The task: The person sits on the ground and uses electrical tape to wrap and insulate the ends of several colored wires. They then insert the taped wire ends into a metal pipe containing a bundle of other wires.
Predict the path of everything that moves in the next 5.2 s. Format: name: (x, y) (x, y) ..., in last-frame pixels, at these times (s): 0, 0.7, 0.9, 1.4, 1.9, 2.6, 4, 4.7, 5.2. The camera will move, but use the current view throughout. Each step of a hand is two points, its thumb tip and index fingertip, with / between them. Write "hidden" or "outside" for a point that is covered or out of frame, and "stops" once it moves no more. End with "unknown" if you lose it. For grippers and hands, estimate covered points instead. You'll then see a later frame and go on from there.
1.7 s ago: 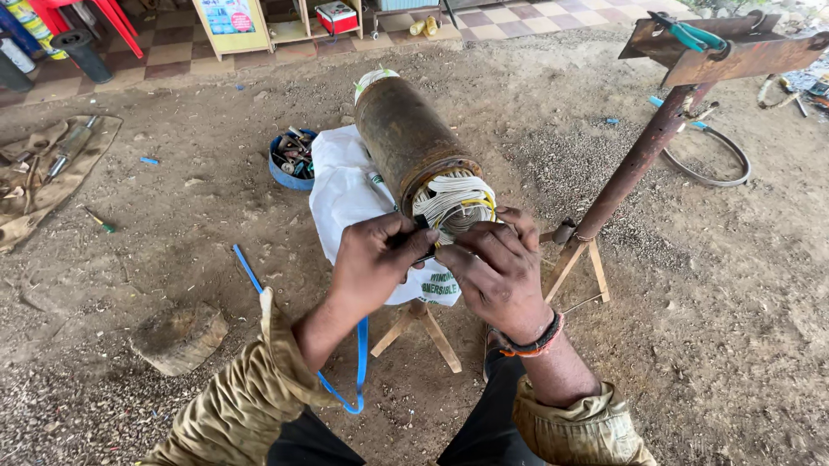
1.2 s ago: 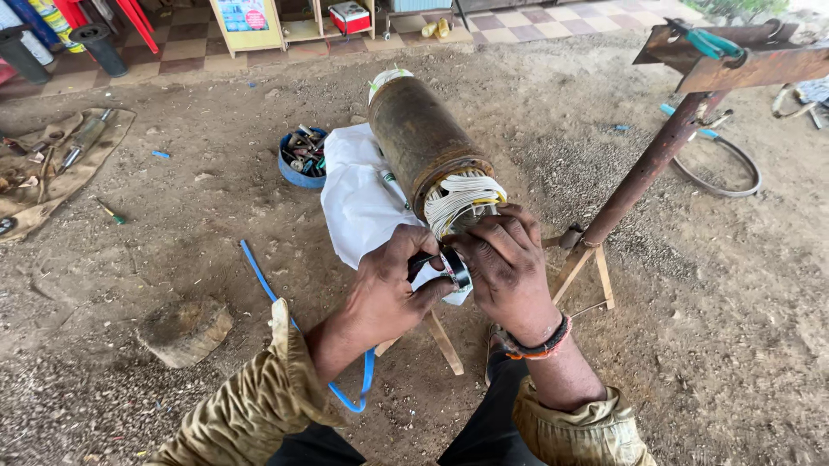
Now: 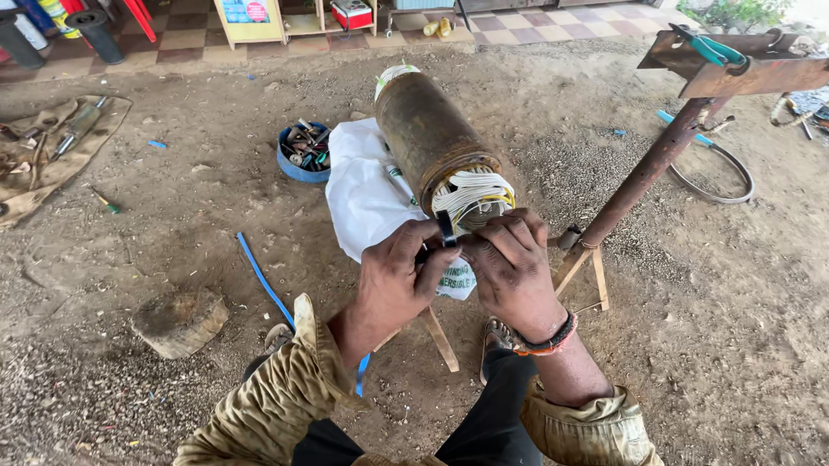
black electrical tape roll: (446, 229) (447, 275) (446, 272) (457, 282) (464, 254) (447, 245) (451, 254) (449, 286) (435, 298)
blue cable with black taped end: (363, 369) (372, 335) (370, 343) (347, 372) (333, 378) (333, 388) (319, 402) (336, 372) (356, 361)
left hand: (454, 251)/(438, 231) (446, 237)/(437, 251) (435, 258)/(428, 250) (432, 286)/(429, 275) (437, 290)/(433, 279) (441, 288)/(423, 276) (443, 294)/(432, 266) (429, 283)/(424, 265) (420, 277)/(422, 258)
right hand: (468, 258)/(464, 242) (467, 279)/(483, 260) (451, 288)/(469, 246) (454, 299)/(465, 264) (524, 288)/(484, 277) (462, 255)/(451, 214) (472, 295)/(480, 239) (437, 301)/(444, 265) (458, 277)/(446, 260)

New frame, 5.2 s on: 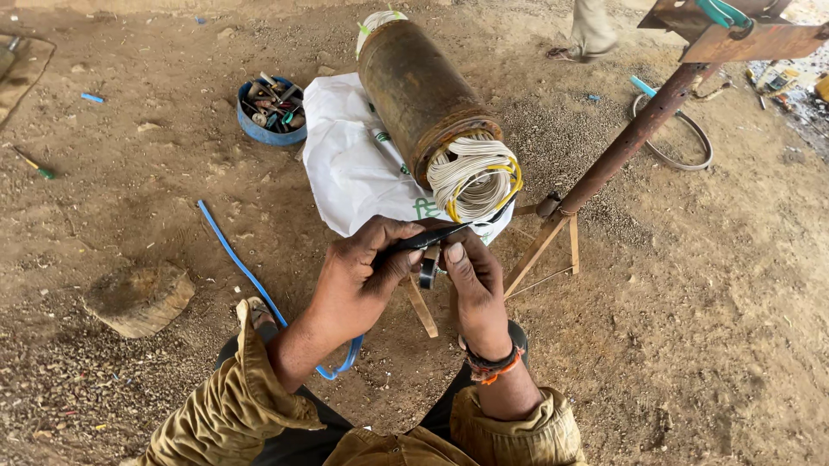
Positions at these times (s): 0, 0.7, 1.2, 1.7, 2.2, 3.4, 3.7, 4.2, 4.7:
blue cable with black taped end: (355, 347) (352, 336) (378, 331) (375, 348) (382, 329) (382, 329) (397, 354) (342, 263) (334, 253)
left hand: (413, 252)/(415, 232) (405, 241)/(413, 222) (439, 267)/(445, 265) (453, 288)/(447, 274) (332, 337)/(314, 325) (330, 327)/(322, 303) (382, 288)/(379, 270) (355, 148)/(353, 125) (379, 128)/(382, 106)
right hand: (451, 251)/(437, 234) (395, 421)/(391, 410) (388, 394)/(394, 388) (405, 384)/(405, 375) (390, 410)/(382, 406) (378, 424)/(379, 423) (377, 418)/(378, 419) (385, 364)/(380, 358) (499, 185)/(510, 152)

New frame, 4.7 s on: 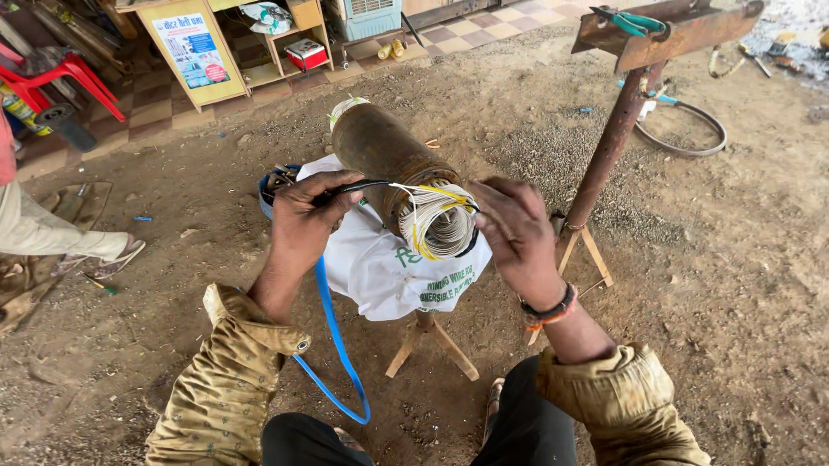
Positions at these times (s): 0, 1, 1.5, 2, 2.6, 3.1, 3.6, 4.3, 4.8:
blue cable with black taped end: (329, 313) (333, 339) (359, 354) (388, 350) (398, 354) (399, 352) (397, 367) (406, 353) (396, 361)
left hand: (361, 194)/(361, 175) (371, 223)/(370, 200) (405, 259)/(404, 229) (385, 254)/(398, 248) (397, 273)/(403, 261) (392, 274)/(396, 258) (435, 243)/(412, 194) (432, 235)/(420, 202) (389, 276)/(402, 267)
right hand: (476, 220)/(477, 189) (444, 261)/(466, 172) (433, 219)/(437, 178) (434, 222)/(438, 171) (425, 220)/(435, 178) (423, 220)/(428, 181) (433, 224)/(421, 175) (447, 205)/(430, 189) (422, 220)/(426, 205)

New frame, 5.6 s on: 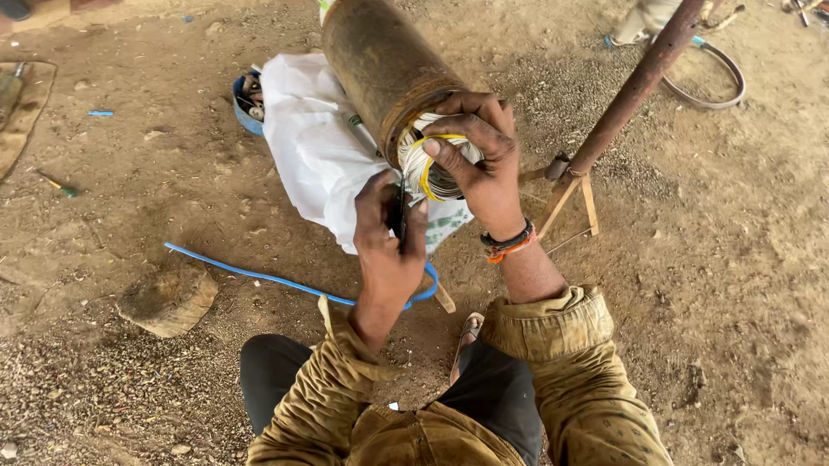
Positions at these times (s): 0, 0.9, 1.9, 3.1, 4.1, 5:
blue cable with black taped end: (431, 278) (422, 281) (387, 293) (359, 321) (305, 302) (307, 309)
left hand: (421, 204)/(391, 175) (422, 167)/(415, 133) (387, 214)/(380, 215) (375, 203)/(374, 174) (374, 142)/(380, 98) (381, 158)/(389, 115)
right hand: (425, 149)/(428, 131) (478, 133)/(455, 123) (484, 158)/(472, 136) (415, 157)/(430, 165) (403, 166)/(427, 159) (428, 173)/(428, 159)

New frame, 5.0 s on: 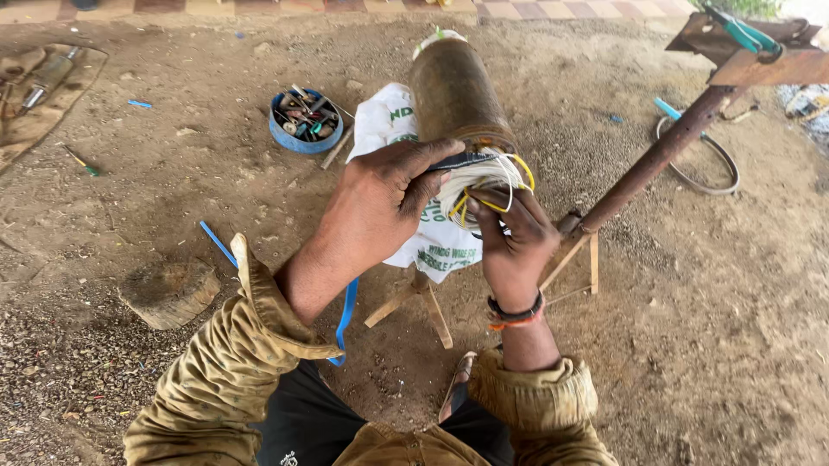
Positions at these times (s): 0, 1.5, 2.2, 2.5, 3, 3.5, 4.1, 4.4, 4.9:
blue cable with black taped end: (348, 307) (372, 311) (350, 318) (370, 304) (375, 304) (374, 304) (360, 307) (325, 293) (364, 286)
left hand: (440, 179)/(457, 143) (448, 208)/(435, 191) (463, 217)/(467, 178) (454, 198)/(452, 159) (453, 201)/(447, 169) (458, 208)/(453, 178) (457, 198)/(466, 157) (444, 177)/(509, 144) (459, 190)/(471, 144)
right hand: (472, 201)/(475, 188) (463, 218)/(473, 211) (475, 211)/(480, 207) (457, 196)/(464, 201) (469, 207)/(469, 209) (467, 219)/(476, 205) (453, 204)/(462, 203) (458, 206)/(468, 194) (472, 219)/(481, 204)

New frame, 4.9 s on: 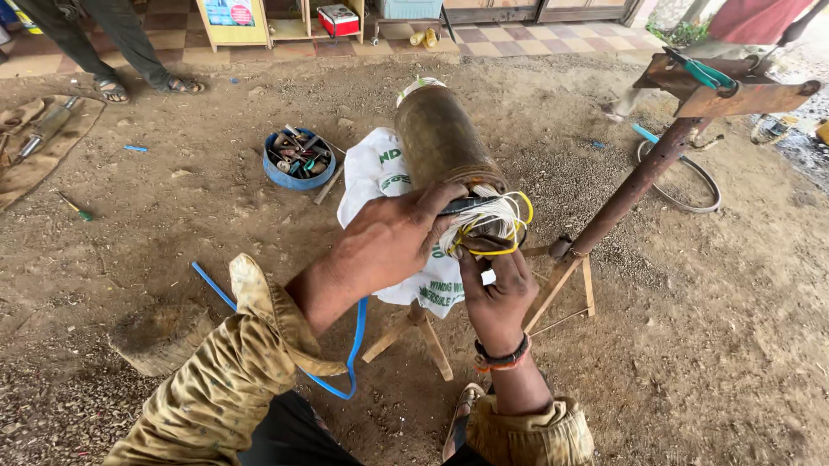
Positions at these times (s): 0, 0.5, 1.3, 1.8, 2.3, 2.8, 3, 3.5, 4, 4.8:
blue cable with black taped end: (360, 324) (372, 319) (373, 328) (371, 326) (329, 303) (375, 311) (382, 321) (384, 326) (387, 322) (385, 316)
rusty metal pipe with wire windings: (446, 142) (445, 141) (444, 142) (443, 143) (443, 107) (440, 125) (437, 126) (439, 135) (440, 133) (444, 139)
left hand: (450, 224)/(459, 180) (456, 234)/(459, 195) (453, 232)/(461, 202) (463, 231)/(529, 207) (477, 174)/(515, 175) (471, 205)/(524, 200) (510, 210)/(512, 195) (498, 211)/(508, 206) (511, 205)/(501, 194) (461, 188)/(455, 177)
right hand: (464, 251)/(473, 236) (470, 243)/(479, 234) (463, 249)/(478, 243) (467, 247)/(466, 238) (504, 235)/(486, 228) (452, 247)/(460, 234) (449, 244)/(456, 231) (452, 245)/(458, 258) (457, 241)/(459, 236) (456, 250)/(464, 241)

